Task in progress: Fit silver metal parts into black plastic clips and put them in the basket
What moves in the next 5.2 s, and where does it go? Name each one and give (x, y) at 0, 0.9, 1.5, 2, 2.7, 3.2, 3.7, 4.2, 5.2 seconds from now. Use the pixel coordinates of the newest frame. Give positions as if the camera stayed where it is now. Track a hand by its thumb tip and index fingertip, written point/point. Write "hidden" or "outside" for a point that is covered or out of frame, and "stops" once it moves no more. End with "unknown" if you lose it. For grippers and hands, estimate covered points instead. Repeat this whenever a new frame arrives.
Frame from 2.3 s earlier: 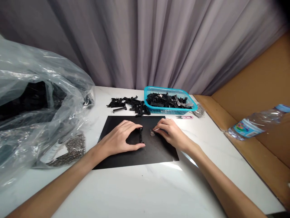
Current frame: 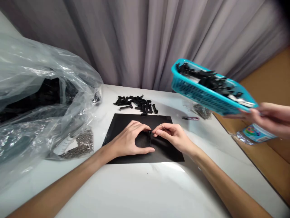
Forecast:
thin metal pick tool: hidden (160, 131) (160, 132) (160, 133) hidden hidden hidden (172, 132) (157, 137)
left hand: (153, 152)/(151, 133) (154, 152)/(152, 133) (154, 152)/(151, 133) (153, 153)/(152, 132) (157, 151)/(156, 129) (157, 150)/(156, 127) (158, 151)/(158, 127) (158, 152)/(157, 129) (157, 150)/(157, 125)
right hand: (157, 132)/(154, 134) (156, 135)/(150, 131) (158, 132)/(153, 127) (161, 131)/(152, 128) (158, 130)/(159, 131) (158, 131)/(158, 131) (158, 132)/(156, 132) (157, 132)/(155, 132) (158, 133)/(152, 133)

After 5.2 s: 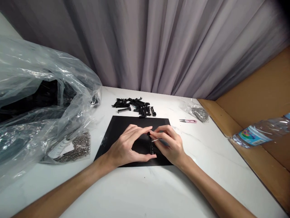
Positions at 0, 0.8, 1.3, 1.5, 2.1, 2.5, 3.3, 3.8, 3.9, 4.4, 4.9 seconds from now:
thin metal pick tool: (155, 140) (158, 143) (159, 150) (157, 152) (160, 145) (157, 150) (156, 153) (155, 151) (155, 152) (156, 145) (163, 128)
left hand: (155, 154)/(155, 128) (157, 156)/(154, 136) (158, 164)/(156, 138) (158, 164)/(155, 141) (156, 161)/(152, 132) (156, 160)/(155, 135) (156, 158)/(150, 132) (153, 158)/(149, 133) (153, 158)/(148, 133) (151, 156)/(145, 133) (150, 155)/(149, 131)
right hand: (156, 137)/(150, 136) (158, 136)/(155, 136) (160, 138)/(156, 135) (160, 141)/(153, 137) (159, 136)/(155, 136) (158, 139)/(154, 138) (158, 140)/(152, 134) (157, 139)/(150, 134) (157, 139)/(150, 134) (154, 139)/(148, 135) (162, 125)/(157, 133)

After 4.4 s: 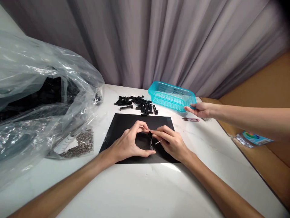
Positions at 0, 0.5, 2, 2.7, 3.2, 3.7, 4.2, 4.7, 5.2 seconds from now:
black plastic clip: (150, 140) (150, 139) (150, 139) (151, 140) (145, 113) (159, 96) (158, 104) stops
black plastic clip: hidden hidden hidden hidden hidden hidden (155, 109) (147, 119) (140, 124)
turquoise plastic basket: (172, 97) (172, 97) (172, 97) (172, 96) (171, 97) (172, 96) (170, 96) (171, 100) (172, 103)
thin metal pick tool: (158, 142) (165, 126) hidden hidden hidden hidden hidden hidden (182, 121)
left hand: (153, 153)/(147, 131) (152, 152)/(151, 128) (152, 150)/(151, 131) (153, 151)/(152, 133) (149, 120)/(145, 108) (159, 98)/(157, 93) (158, 110)/(158, 111) (147, 120)/(149, 120) (143, 126)/(143, 124)
right hand: (156, 137)/(150, 133) (164, 123)/(159, 131) (181, 114)/(173, 115) (179, 111)/(178, 102) (178, 109)/(175, 106) (178, 109)/(174, 105) (177, 109)/(175, 105) (181, 110)/(180, 109) (178, 115)/(174, 114)

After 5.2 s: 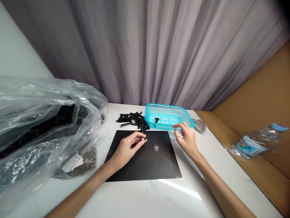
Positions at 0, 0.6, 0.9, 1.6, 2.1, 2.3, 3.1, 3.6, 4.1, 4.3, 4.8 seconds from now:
black plastic clip: (141, 140) (136, 136) (124, 128) (128, 136) (130, 138) (127, 136) (137, 142) (142, 152) (144, 154) (144, 153) (145, 150)
thin metal pick tool: (180, 136) hidden hidden (146, 165) (149, 165) (150, 166) (163, 169) (163, 165) (161, 164) (162, 161) (166, 161)
left hand: (144, 142)/(143, 140) (140, 141)/(140, 127) (131, 129)/(130, 121) (131, 127)/(135, 130) (134, 130)/(137, 133) (135, 132)/(136, 132) (143, 147)/(139, 144) (147, 166)/(147, 143) (147, 167)/(148, 146) (147, 166)/(148, 145) (148, 161)/(149, 139)
right hand: (175, 130)/(171, 129) (159, 149)/(156, 147) (144, 157)/(140, 147) (138, 160)/(137, 148) (138, 161)/(137, 149) (144, 152)/(144, 155) (159, 166)/(149, 161) (155, 163)/(147, 156) (154, 156)/(153, 160) (153, 158)/(150, 159) (150, 158)/(152, 152)

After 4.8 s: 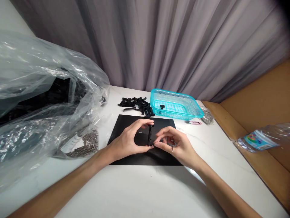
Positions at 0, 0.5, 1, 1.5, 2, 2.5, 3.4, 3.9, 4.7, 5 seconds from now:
black plastic clip: (150, 135) (152, 131) (154, 137) (155, 133) (154, 145) (150, 141) (150, 141) (149, 142) (149, 142) (150, 139)
thin metal pick tool: (173, 148) (179, 144) (178, 140) (174, 142) (176, 145) (168, 151) (159, 148) (159, 149) (160, 147) (160, 145)
left hand: (152, 147)/(155, 124) (154, 146)/(157, 124) (155, 148)/(156, 134) (154, 131)/(157, 133) (157, 160)/(156, 134) (151, 148)/(157, 131) (149, 146)/(155, 131) (150, 147)/(154, 131) (150, 151)/(152, 134) (157, 151)/(154, 131)
right hand: (155, 144)/(157, 138) (161, 137)/(162, 136) (161, 134)/(161, 135) (160, 135)/(160, 137) (159, 140)/(159, 140) (153, 148)/(153, 151) (152, 151)/(150, 153) (150, 153)/(153, 151) (154, 151)/(155, 151) (163, 132)/(160, 144)

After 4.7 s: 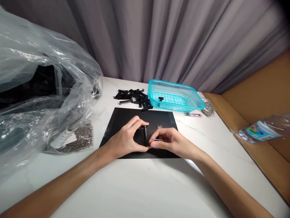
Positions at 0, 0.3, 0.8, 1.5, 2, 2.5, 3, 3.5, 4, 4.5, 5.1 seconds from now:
black plastic clip: (145, 136) (146, 133) (147, 133) (146, 134) (146, 135) (144, 127) (138, 118) (140, 122) (142, 126) (144, 130) (150, 136)
thin metal pick tool: (157, 140) (157, 139) (156, 135) (153, 139) (157, 137) (163, 133) (167, 130) (172, 126) (174, 125) (177, 124) (171, 131)
left hand: (147, 144)/(149, 127) (154, 145)/(150, 124) (154, 145)/(150, 125) (150, 146)/(150, 129) (148, 147)/(149, 128) (152, 138)/(148, 120) (146, 126)/(140, 113) (149, 132)/(142, 117) (149, 136)/(146, 120) (151, 140)/(149, 122) (157, 150)/(154, 125)
right hand: (150, 145)/(152, 144) (160, 125)/(157, 137) (160, 129)/(155, 136) (154, 134)/(153, 146) (154, 139)/(152, 148) (170, 118)/(163, 121) (166, 128)/(157, 124) (165, 127)/(161, 127) (162, 128)/(155, 124) (165, 120)/(164, 122) (158, 128)/(158, 127)

